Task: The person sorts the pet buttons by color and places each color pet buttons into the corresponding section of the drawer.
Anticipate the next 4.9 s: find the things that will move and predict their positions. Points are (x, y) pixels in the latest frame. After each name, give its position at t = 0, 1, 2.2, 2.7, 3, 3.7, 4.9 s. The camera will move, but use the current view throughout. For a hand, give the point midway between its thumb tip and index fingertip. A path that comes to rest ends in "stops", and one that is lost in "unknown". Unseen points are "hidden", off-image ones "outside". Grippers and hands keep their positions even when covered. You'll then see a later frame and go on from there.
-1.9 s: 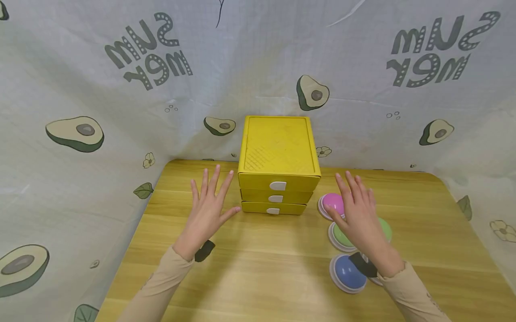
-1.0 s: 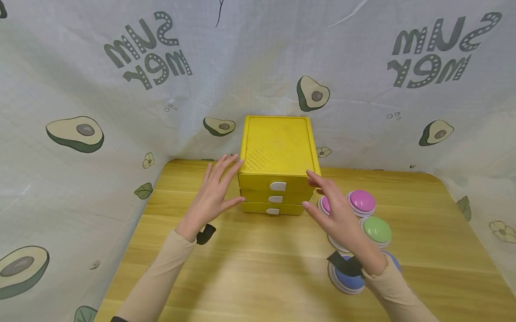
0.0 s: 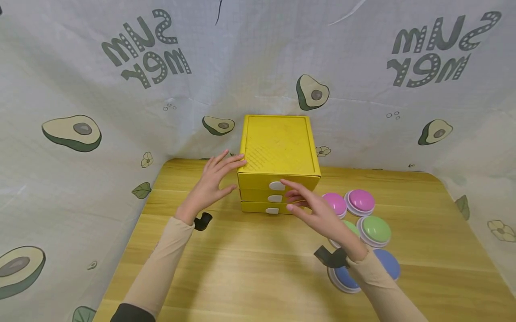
yellow drawer with white handle: (277, 182) (277, 182) (280, 198) (279, 205) (279, 208) (279, 212) (281, 212)
right hand: (294, 195) (288, 193) (291, 227) (291, 241) (291, 245) (291, 252) (345, 256)

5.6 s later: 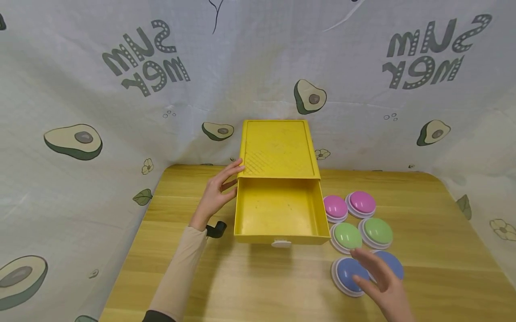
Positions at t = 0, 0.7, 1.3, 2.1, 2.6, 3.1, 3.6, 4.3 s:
blue pet button: (350, 276) (350, 276) (350, 275) (353, 267) (360, 249) (360, 233) (350, 223) (318, 211)
right hand: (367, 267) (368, 275) (363, 276) (369, 265) (378, 249) (379, 234) (368, 222) (333, 210)

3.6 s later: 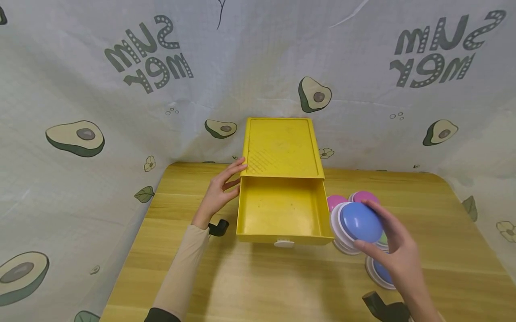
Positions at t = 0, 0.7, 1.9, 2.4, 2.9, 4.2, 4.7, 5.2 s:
blue pet button: (357, 225) (324, 212) (274, 205) (265, 207) (261, 211) (264, 219) stops
right hand: (374, 223) (338, 211) (283, 204) (273, 205) (267, 209) (309, 202) (343, 208) (372, 221)

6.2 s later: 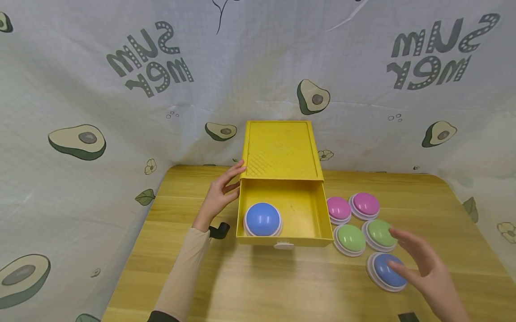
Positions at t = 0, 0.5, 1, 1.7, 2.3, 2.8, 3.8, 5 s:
blue pet button: (387, 271) (387, 271) (387, 271) (387, 271) (388, 270) (389, 269) (394, 254) (377, 225)
right hand: (405, 248) (406, 257) (404, 262) (405, 268) (401, 267) (401, 267) (411, 253) (391, 223)

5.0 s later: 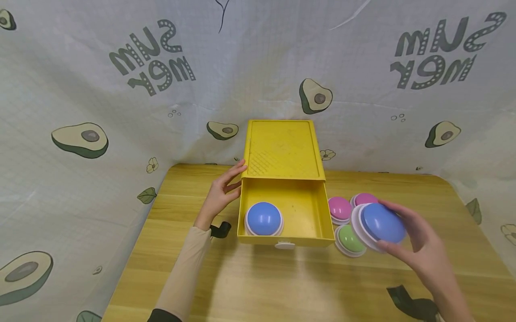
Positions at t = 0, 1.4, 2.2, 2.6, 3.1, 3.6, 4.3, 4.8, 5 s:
blue pet button: (379, 225) (311, 211) (306, 213) (305, 216) (302, 219) stops
right hand: (393, 224) (323, 208) (313, 211) (311, 213) (314, 212) (323, 214) (305, 264) (297, 270) (297, 264)

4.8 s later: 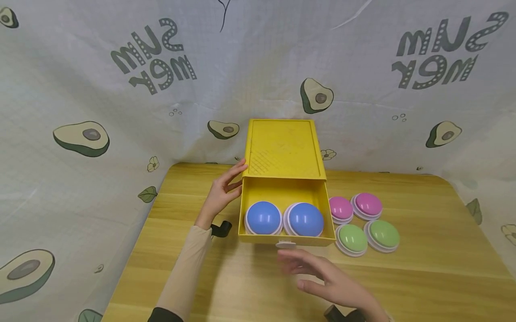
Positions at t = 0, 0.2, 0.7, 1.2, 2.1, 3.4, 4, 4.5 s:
yellow drawer with white handle: (285, 211) (284, 211) (285, 210) (285, 206) (284, 196) (284, 187) stops
right hand: (298, 269) (298, 263) (300, 256) (300, 242) (295, 213) (293, 196) (299, 212) (291, 213)

